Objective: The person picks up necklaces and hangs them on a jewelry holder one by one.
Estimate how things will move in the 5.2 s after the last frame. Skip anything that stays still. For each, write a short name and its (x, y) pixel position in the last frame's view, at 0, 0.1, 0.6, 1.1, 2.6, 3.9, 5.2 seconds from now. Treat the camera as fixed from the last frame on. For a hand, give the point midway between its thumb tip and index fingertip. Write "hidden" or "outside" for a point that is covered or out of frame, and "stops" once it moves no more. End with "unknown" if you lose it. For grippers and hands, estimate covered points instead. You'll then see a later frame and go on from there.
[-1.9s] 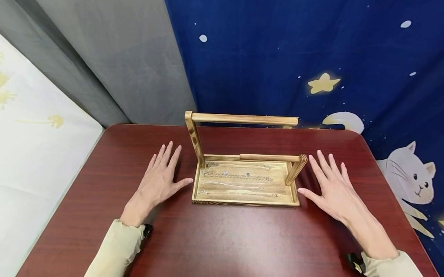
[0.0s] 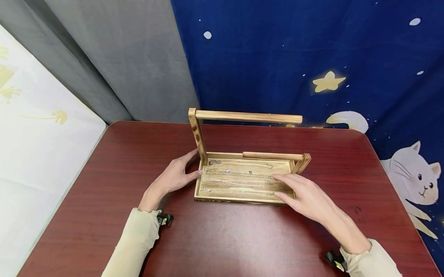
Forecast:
right hand: (270, 186) (268, 186) (259, 185) (251, 188) (245, 192) (246, 189) (245, 185)

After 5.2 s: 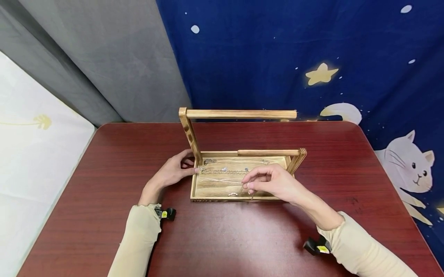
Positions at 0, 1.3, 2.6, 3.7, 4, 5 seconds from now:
thin gold chain necklace: (243, 191) (256, 185) (282, 178) (303, 173) (306, 169) (314, 160)
right hand: (241, 185) (256, 181) (280, 173) (305, 164) (309, 161) (324, 147)

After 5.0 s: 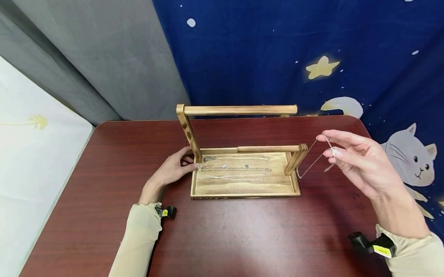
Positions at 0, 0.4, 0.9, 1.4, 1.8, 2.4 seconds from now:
thin gold chain necklace: (316, 156) (318, 151) (319, 146) (314, 137) (312, 129) (295, 121)
right hand: (326, 143) (331, 138) (330, 132) (325, 122) (321, 112) (309, 104)

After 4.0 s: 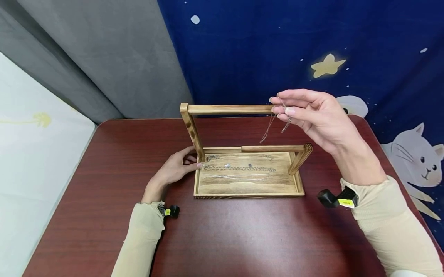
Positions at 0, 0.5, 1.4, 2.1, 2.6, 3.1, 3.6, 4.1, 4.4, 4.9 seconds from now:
thin gold chain necklace: (273, 119) (262, 120) (238, 123) (225, 123) (217, 125) (210, 131) (207, 133) (202, 134) stops
right hand: (279, 103) (262, 104) (236, 104) (219, 102) (209, 105) (204, 112) (203, 121) (199, 119) (198, 122) (199, 129)

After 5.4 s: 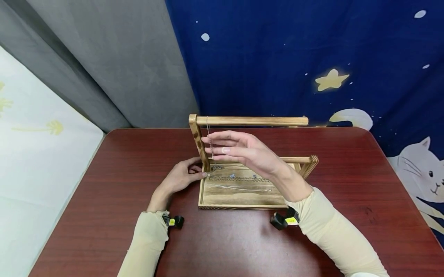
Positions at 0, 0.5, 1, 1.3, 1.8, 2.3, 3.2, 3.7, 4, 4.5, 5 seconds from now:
thin gold chain necklace: (211, 142) (207, 142) (201, 140) (203, 140) (206, 141) stops
right hand: (210, 144) (204, 137) (199, 131) (202, 134) (207, 141) (213, 144) (234, 143) (246, 147) (251, 149) (254, 158) (260, 166)

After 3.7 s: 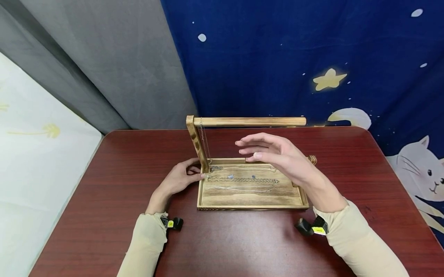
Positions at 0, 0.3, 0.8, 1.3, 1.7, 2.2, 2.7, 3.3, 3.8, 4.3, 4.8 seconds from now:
right hand: (244, 147) (248, 150) (252, 159) (258, 166) (260, 172) (261, 178) (260, 181) (258, 184) (255, 184) stops

